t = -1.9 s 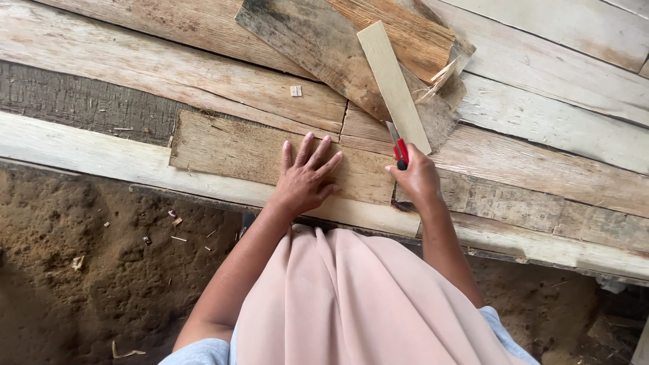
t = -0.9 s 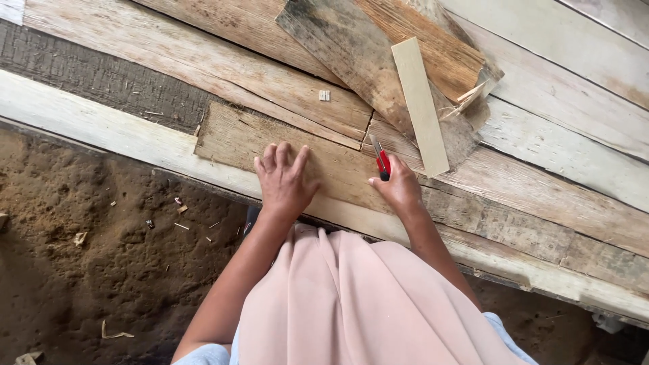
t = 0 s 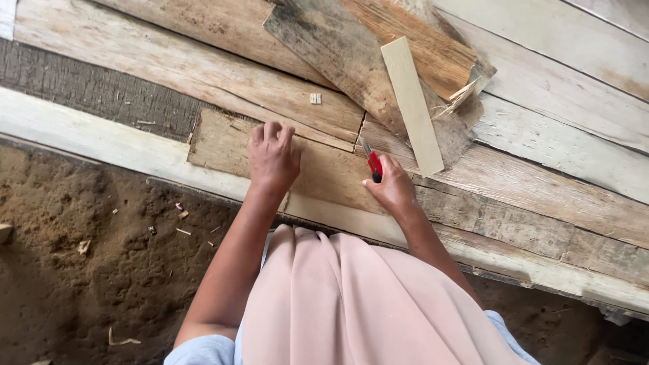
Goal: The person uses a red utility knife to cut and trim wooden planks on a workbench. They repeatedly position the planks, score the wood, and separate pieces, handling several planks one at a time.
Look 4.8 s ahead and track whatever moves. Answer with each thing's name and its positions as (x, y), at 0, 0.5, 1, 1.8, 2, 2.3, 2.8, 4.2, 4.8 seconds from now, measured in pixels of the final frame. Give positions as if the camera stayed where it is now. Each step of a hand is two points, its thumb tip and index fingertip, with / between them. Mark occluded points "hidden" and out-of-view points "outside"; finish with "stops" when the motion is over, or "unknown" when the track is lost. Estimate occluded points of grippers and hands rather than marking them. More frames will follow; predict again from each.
red utility knife: (373, 162) (373, 163) (373, 155) (322, 89) (322, 89) (321, 89) (329, 126) (389, 146) (437, 157)
left hand: (299, 150)/(293, 135) (269, 68)/(267, 25) (272, 44)/outside (266, 27)/outside (265, 29)/outside (264, 33)/outside (266, 29)/outside (324, 205)/(341, 162) (325, 204)/(342, 162)
right hand: (365, 184)/(376, 167) (365, 184)/(378, 168) (368, 177)/(377, 166) (318, 99)/(330, 98) (319, 97)/(329, 98) (318, 97)/(328, 98) (323, 144)/(331, 130) (379, 161)/(386, 150) (420, 166)/(425, 156)

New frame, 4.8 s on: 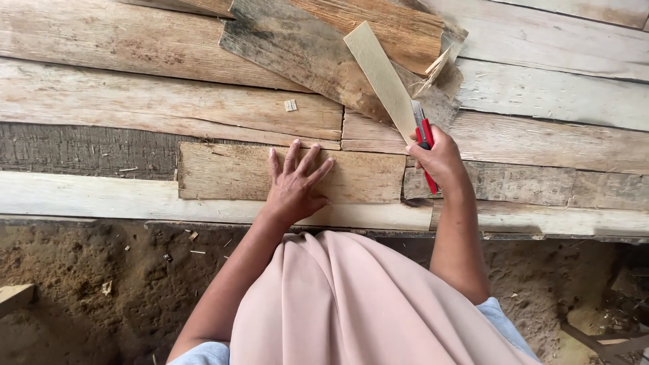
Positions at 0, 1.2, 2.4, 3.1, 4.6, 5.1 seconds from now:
red utility knife: (425, 137) (284, 144) (272, 132) (285, 156) (205, 180) (225, 184)
wide tan veneer plank: (292, 173) (273, 169) stops
left hand: (325, 206)/(332, 162) (319, 208)/(324, 181) (286, 196)/(233, 185) (284, 196)/(234, 186) (286, 196)/(225, 189) (284, 197)/(223, 190)
right hand: (410, 149)/(413, 138) (286, 160)/(283, 141) (274, 158)/(275, 142) (291, 178)/(284, 158) (217, 191)/(221, 177) (236, 191)/(238, 181)

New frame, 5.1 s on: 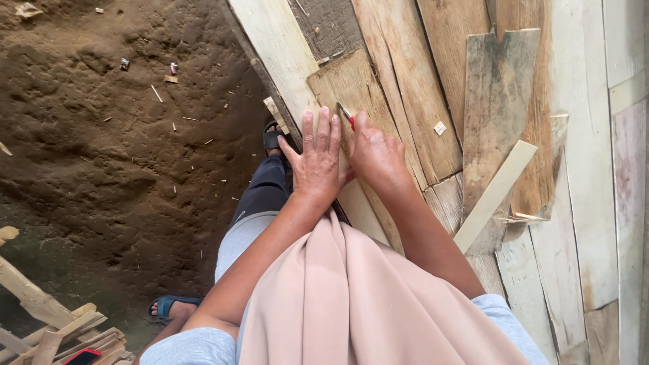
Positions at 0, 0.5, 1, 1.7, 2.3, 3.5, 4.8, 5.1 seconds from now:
red utility knife: (351, 120) (361, 144) (368, 157) (376, 179) (380, 187) (395, 215) (397, 225) (400, 229)
left hand: (354, 174)/(336, 119) (357, 173)/(336, 120) (356, 175)/(339, 119) (357, 173)/(353, 121) (367, 194)/(369, 143) (378, 211)/(379, 159) (386, 215)/(378, 160) (376, 220)/(384, 166)
right hand: (353, 136)/(359, 130) (364, 163)/(369, 160) (369, 171)/(374, 165) (385, 197)/(383, 190) (387, 202)/(386, 196) (385, 223)/(401, 224) (410, 242)/(405, 236) (408, 243)/(409, 238)

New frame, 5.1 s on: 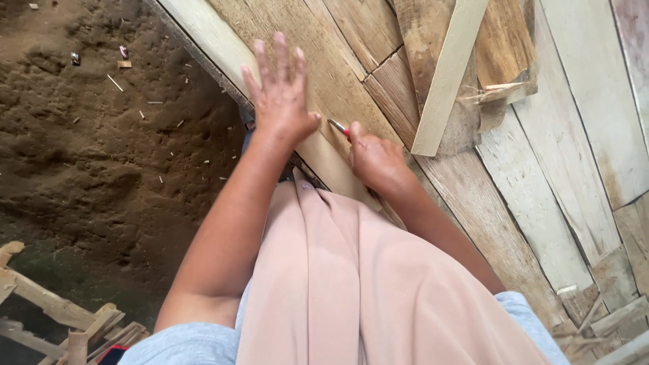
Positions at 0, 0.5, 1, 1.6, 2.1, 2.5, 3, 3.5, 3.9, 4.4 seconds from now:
red utility knife: (345, 132) (344, 133) (351, 146) (362, 156) (373, 173) (379, 181) (380, 185) (397, 190) (349, 153) (351, 144)
left hand: (309, 123)/(296, 47) (340, 142)/(313, 71) (339, 143)/(312, 71) (348, 150)/(339, 92) (350, 150)/(339, 91) (350, 149)/(340, 91) (348, 150)/(339, 92) (349, 153)/(340, 94) (311, 140)/(325, 106) (314, 116)/(314, 109)
right hand: (357, 146)/(358, 141) (335, 145)/(356, 143) (369, 159)/(364, 156) (373, 170)/(373, 167) (383, 191)/(384, 184) (392, 200)/(389, 193) (391, 201)/(389, 197) (395, 204)/(398, 193) (340, 166)/(356, 149) (347, 155)/(352, 150)

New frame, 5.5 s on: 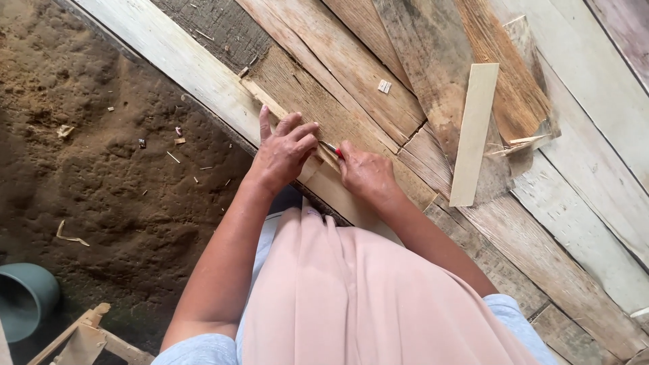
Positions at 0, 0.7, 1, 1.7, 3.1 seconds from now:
red utility knife: (337, 152) (360, 177) (374, 191) (371, 199) (470, 173)
narrow tan veneer strip: (314, 147) (317, 152) (317, 152) (324, 157) (454, 71)
left hand: (314, 153)/(312, 146) (315, 152)/(333, 130) (318, 153)/(334, 131) (307, 155)/(336, 132) (369, 173)/(374, 169)
right hand: (338, 162)/(346, 159) (367, 187)/(372, 187) (382, 200)/(384, 200) (365, 212)/(376, 194) (455, 166)/(452, 164)

